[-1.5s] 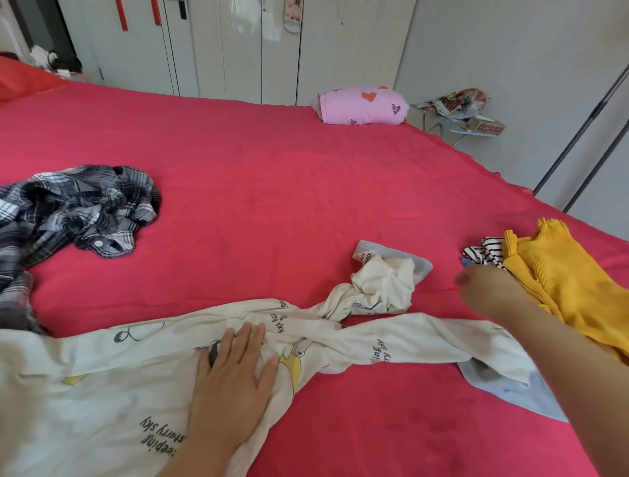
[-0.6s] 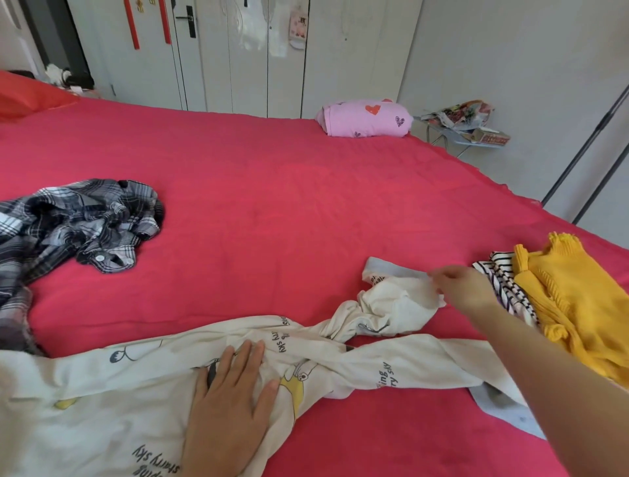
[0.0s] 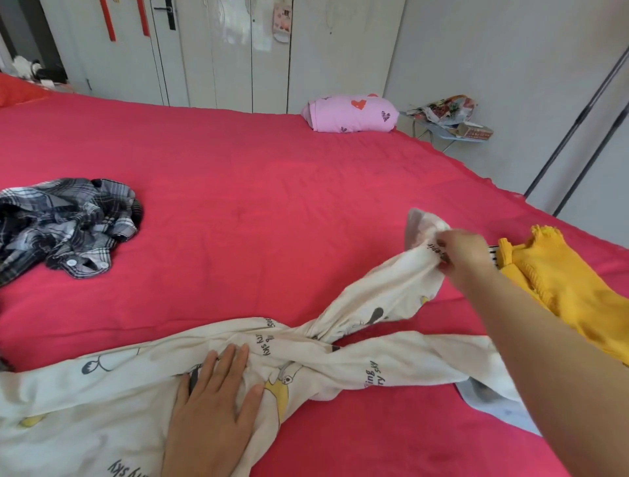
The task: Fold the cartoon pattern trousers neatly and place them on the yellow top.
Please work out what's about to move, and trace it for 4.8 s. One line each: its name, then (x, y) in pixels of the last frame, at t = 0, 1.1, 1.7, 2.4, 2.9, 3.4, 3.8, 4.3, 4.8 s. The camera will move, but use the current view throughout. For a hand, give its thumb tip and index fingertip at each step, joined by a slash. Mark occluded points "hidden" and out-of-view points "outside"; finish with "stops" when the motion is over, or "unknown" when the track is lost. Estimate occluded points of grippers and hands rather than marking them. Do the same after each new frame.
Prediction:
cream cartoon pattern trousers: (265, 369) (244, 380) (223, 425) (176, 424) (187, 396) (198, 400) (273, 382) (292, 383) (320, 377)
left hand: (261, 375)/(245, 350) (241, 396)/(229, 334) (253, 355)/(260, 309) (201, 297)/(213, 291) (272, 369)/(280, 365) (306, 379)/(312, 377) (311, 370)/(305, 333) (314, 367)/(302, 329) (304, 326)/(304, 305)
right hand: (437, 237)/(433, 237) (388, 290)/(384, 283) (439, 385)/(444, 394) (293, 362)/(267, 340) (395, 340)/(386, 329) (432, 382)/(430, 395) (475, 316)/(482, 303) (564, 306)/(548, 300) (491, 309)/(465, 289)

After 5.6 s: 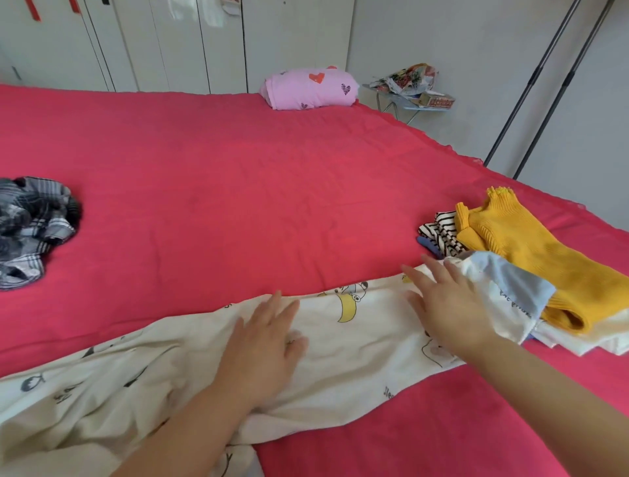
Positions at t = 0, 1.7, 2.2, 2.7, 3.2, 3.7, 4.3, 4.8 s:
cream cartoon pattern trousers: (285, 364) (188, 403) (165, 426) (164, 417) (164, 408) outside outside hidden
left hand: (310, 333)/(296, 291) (133, 432)/(144, 361) (163, 393)/(158, 351) (138, 347)/(144, 321) (150, 330)/(151, 292) (45, 421)/(60, 358) outside outside
right hand: (407, 290)/(405, 262) (459, 263)/(480, 245) (379, 324)/(355, 309) (302, 319)/(282, 303) (281, 299)/(279, 272) (157, 449)/(184, 372) outside outside

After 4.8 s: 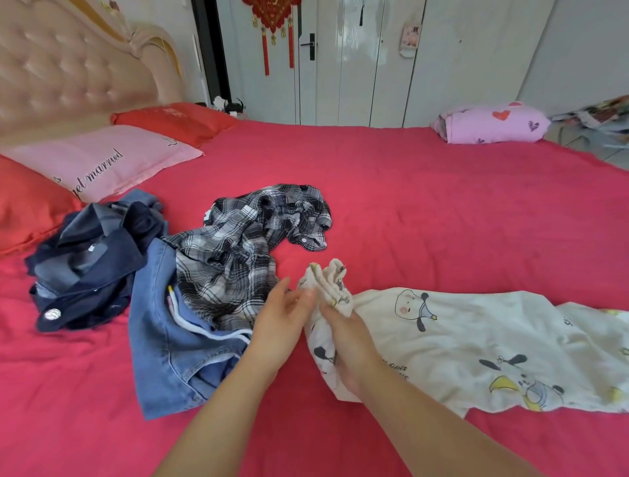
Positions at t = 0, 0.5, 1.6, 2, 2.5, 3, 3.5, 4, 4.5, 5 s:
cream cartoon pattern trousers: (462, 349) (498, 354) (548, 367) (558, 372) (512, 356) (463, 361) stops
black and white plaid shirt: (241, 246) (241, 246) (241, 246) (241, 246) (241, 246) (241, 246) (208, 253) (196, 261) (183, 268) (181, 264)
blue jeans with white drawstring: (172, 349) (172, 349) (172, 349) (172, 349) (172, 349) (172, 349) outside outside outside outside
left hand: (312, 291)/(292, 271) (316, 337)/(297, 293) (351, 394)/(372, 337) (395, 377)/(389, 327) (408, 362)/(381, 323) (268, 353)/(285, 304) (74, 343)/(107, 318) unknown
right hand: (315, 302)/(309, 294) (283, 259)/(282, 249) (484, 351)/(480, 349) (477, 346)/(470, 317) (419, 353)/(415, 357) (434, 355)/(420, 343) (422, 354)/(418, 320) unknown

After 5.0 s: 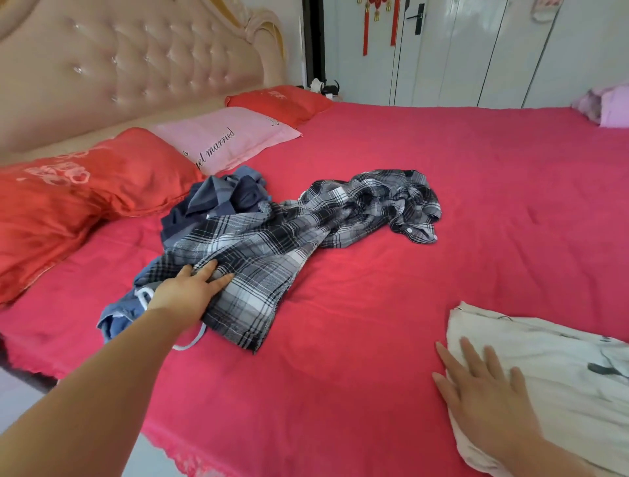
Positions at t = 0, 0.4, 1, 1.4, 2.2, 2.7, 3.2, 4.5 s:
cream cartoon pattern trousers: (550, 388) (550, 388) outside outside (590, 410) (582, 416) (555, 408) (579, 413)
black and white plaid shirt: (285, 239) (274, 243) (614, 241) stops
blue jeans with white drawstring: (126, 313) (111, 319) hidden hidden (175, 334) hidden hidden hidden
left hand: (194, 292)/(235, 265) (199, 317)/(221, 270) (500, 370)/(463, 328) (486, 351)/(468, 353) (455, 362)/(450, 321) (566, 399)/(539, 352) (565, 416)/(525, 374) (579, 424)/(531, 363)
right hand: (442, 372)/(437, 332) (437, 366)/(441, 333) outside/(550, 367) (591, 410)/(562, 403) (499, 390)/(477, 339) outside/(583, 376) outside outside

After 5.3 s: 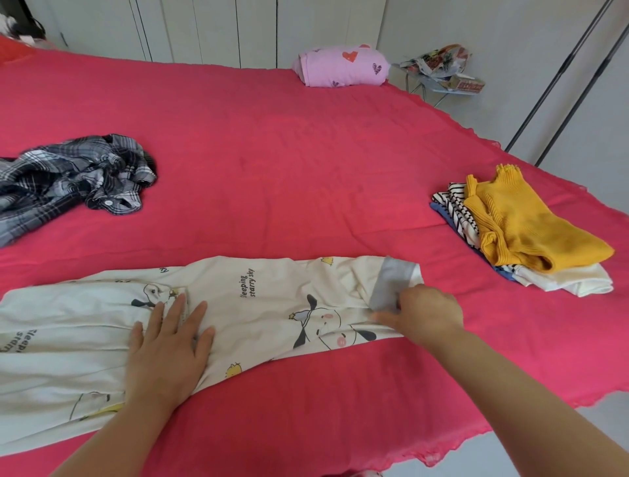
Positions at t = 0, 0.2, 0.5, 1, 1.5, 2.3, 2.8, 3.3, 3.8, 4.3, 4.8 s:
right hand: (370, 307)/(404, 315) (389, 274)/(392, 276) (425, 229)/(430, 231) (452, 309)/(437, 296) (406, 265)/(410, 258) (388, 265)/(398, 274) (415, 247)/(424, 266) (423, 269)/(422, 274) (424, 286)/(437, 294) (314, 304)/(308, 276) (407, 297)/(431, 276)

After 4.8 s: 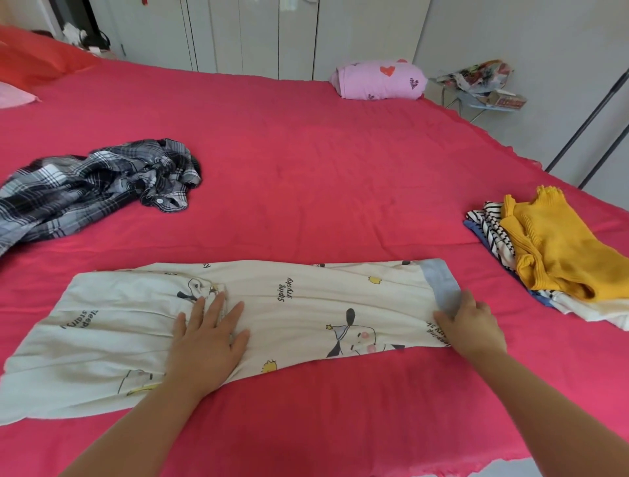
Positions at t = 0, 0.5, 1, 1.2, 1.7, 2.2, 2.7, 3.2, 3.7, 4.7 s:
cream cartoon pattern trousers: (255, 320) (224, 326) (200, 326) (202, 325) (112, 335) (94, 336) (120, 338) (159, 323) (440, 287) (560, 247)
left hand: (248, 328)/(241, 296) (217, 315)/(210, 285) (254, 340)/(257, 304) (260, 341)/(261, 312) (68, 269)/(107, 269) outside/(18, 295) (73, 325)/(48, 327) (111, 312)/(106, 310) (418, 277)/(391, 270) (525, 300)/(500, 270)
right hand: (437, 313)/(462, 294) (353, 267)/(356, 265) (345, 306)/(351, 304) (333, 318)/(346, 332) (85, 279)/(107, 284) (169, 305)/(163, 283) (135, 340)/(148, 306) (204, 311)/(215, 305) (494, 276)/(494, 273) (571, 223)/(575, 216)

